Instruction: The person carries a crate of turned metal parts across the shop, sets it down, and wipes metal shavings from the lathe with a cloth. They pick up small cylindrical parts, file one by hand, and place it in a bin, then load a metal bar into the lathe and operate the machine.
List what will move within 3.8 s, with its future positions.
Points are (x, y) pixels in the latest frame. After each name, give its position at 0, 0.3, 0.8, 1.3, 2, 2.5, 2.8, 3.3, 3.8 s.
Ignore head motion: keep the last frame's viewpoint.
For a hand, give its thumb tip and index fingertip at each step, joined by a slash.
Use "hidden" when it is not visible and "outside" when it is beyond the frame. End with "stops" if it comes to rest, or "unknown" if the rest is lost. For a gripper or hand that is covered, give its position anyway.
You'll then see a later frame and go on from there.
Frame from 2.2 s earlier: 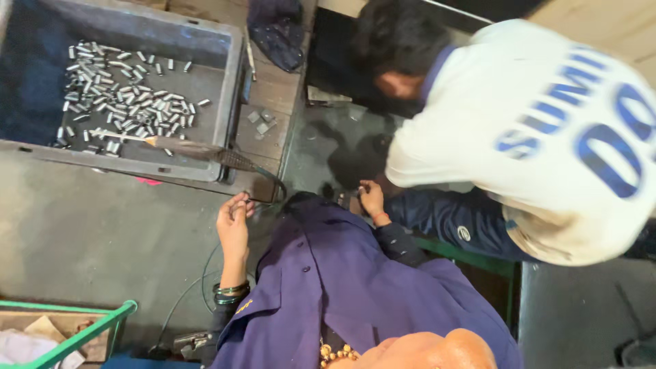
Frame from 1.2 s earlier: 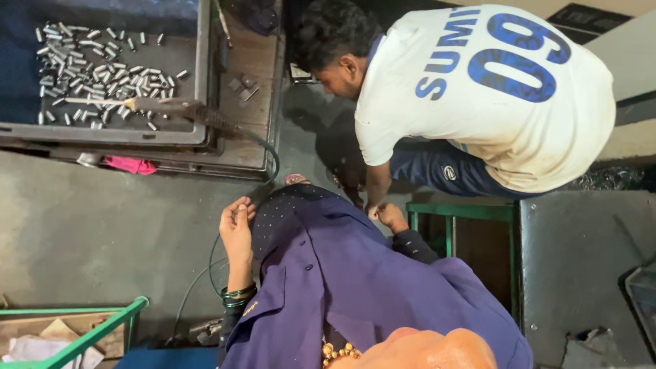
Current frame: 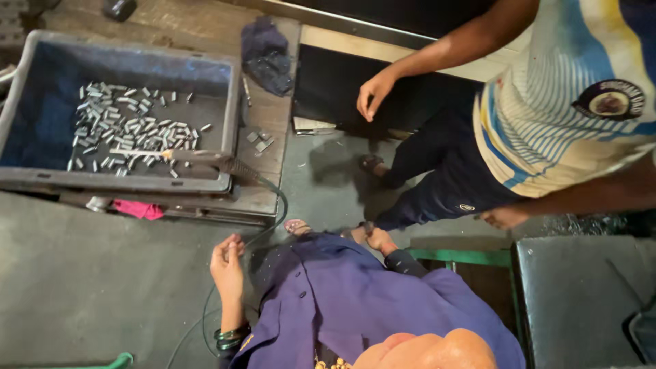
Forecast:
small cylindrical metal blank: hidden hidden hidden hidden (332, 197) (363, 187) (381, 182) (419, 125) (443, 136)
left hand: (232, 243)/(234, 237) (232, 240)/(233, 234) (228, 245)/(230, 240) (227, 252)/(229, 247) (235, 236)/(235, 231) (352, 151)/(352, 141) (346, 139)/(347, 129) (401, 70)/(401, 63) outside
right hand: (421, 332)/(411, 348) (363, 231)/(365, 233) (342, 223)/(343, 220) (332, 221)/(332, 216) (331, 197)/(329, 192) (361, 187)/(359, 180) (382, 179)/(380, 175) (420, 124)/(417, 119) (446, 134)/(444, 131)

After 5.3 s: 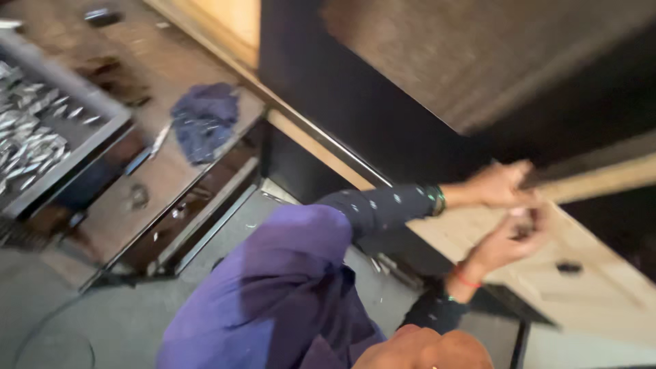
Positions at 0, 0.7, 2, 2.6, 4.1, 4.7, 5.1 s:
left hand: (555, 199)/(542, 168) (548, 180)/(559, 136) (539, 187)/(546, 156) (542, 188)/(551, 155) (518, 196)/(524, 173) stops
right hand: (474, 228)/(478, 223) (400, 243)/(406, 242) (402, 254)/(407, 265) (427, 232)/(434, 246) (534, 149)/(540, 161) stops

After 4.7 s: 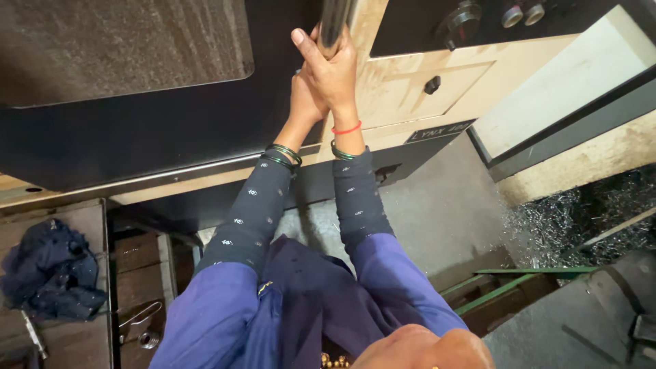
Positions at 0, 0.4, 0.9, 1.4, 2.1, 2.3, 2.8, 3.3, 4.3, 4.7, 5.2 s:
left hand: (342, 75)/(328, 55) (341, 73)/(329, 51) (339, 73)/(328, 53) (340, 72)/(328, 53) (340, 73)/(328, 51) (340, 74)/(330, 51) (338, 73)/(327, 49) (337, 73)/(326, 49) (337, 79)/(330, 57) (337, 88)/(329, 66) (337, 89)/(331, 59)
right hand: (298, 34)/(315, 39) (298, 32)/(314, 37) (297, 31)/(313, 36) (297, 32)/(313, 36) (295, 32)/(313, 38) (296, 34)/(312, 38) (293, 33)/(311, 38) (293, 32)/(310, 35) (295, 36)/(311, 34) (289, 44)/(309, 47) (290, 45)/(309, 51)

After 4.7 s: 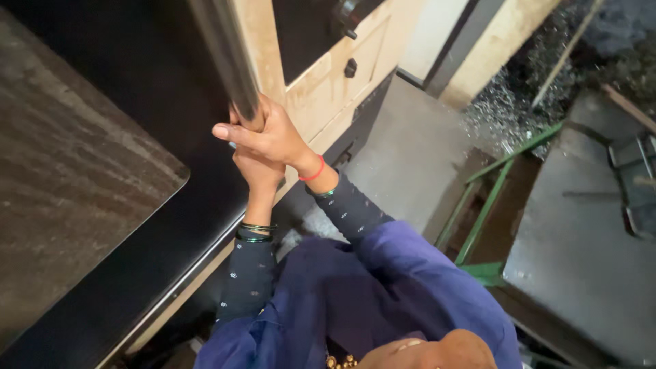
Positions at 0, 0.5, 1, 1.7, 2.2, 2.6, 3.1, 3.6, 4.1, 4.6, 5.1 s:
black sliding lathe door with window and bar handle: (102, 174) (102, 174) (102, 174) (102, 174) (102, 174) (102, 174) (102, 174) (102, 174) (102, 174) (102, 174) (54, 230)
right hand: (219, 132)/(238, 121) (220, 132)/(241, 125) (222, 128)/(238, 117) (225, 130)/(243, 122) (222, 129)/(238, 121) (221, 127)/(241, 122) (224, 127)/(241, 121) (225, 125)/(241, 120) (223, 125)/(239, 117) (266, 124)/(272, 98) (344, 194)/(345, 188)

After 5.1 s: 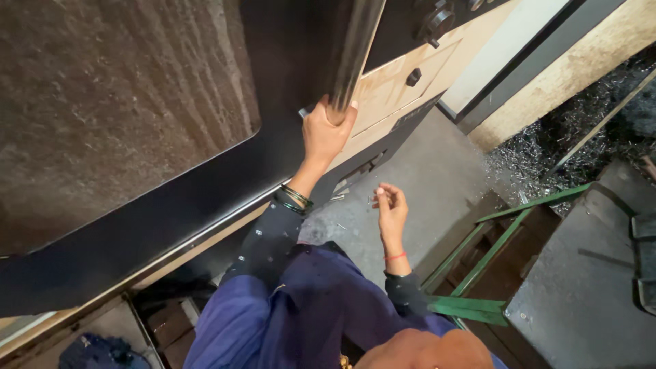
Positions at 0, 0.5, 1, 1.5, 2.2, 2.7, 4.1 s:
black sliding lathe door with window and bar handle: (156, 131) (117, 166) outside outside stops
small cylindrical metal blank: (380, 195) (426, 85) hidden hidden hidden hidden (243, 116)
left hand: (354, 105)/(337, 100) (244, 175)/(245, 194) (52, 303)/(1, 350) (151, 48)/(139, 41) outside (185, 112)/(187, 115) (216, 148)/(184, 138)
right hand: (380, 191)/(381, 186) (419, 74)/(439, 59) (413, 57)/(443, 58) (393, 103)/(416, 100) (374, 92)/(393, 87) (364, 102)/(378, 96) (343, 131)/(347, 128)

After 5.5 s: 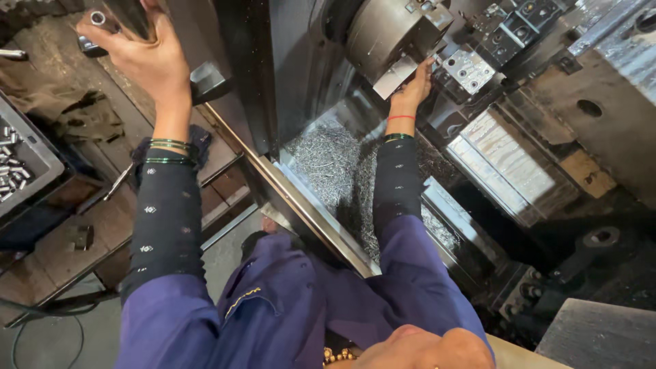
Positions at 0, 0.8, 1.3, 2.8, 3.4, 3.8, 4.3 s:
dark blue cloth: (197, 149) (197, 149) (197, 149) (411, 77) (412, 76) (413, 80) (409, 81)
small hollow turned metal sleeve: (98, 18) (105, 24) hidden (138, 31) (126, 32) stops
left hand: (152, 8)/(99, 6) (154, 11)/(100, 6) (189, 16)/(172, 38) (185, 29)/(143, 16) (174, 29)/(127, 11) stops
right hand: (437, 59)/(433, 54) (443, 44)/(427, 43) (386, 91)/(393, 91) (435, 49)/(433, 51) (427, 88)/(430, 86) (420, 97)/(423, 95) (422, 91)/(425, 87)

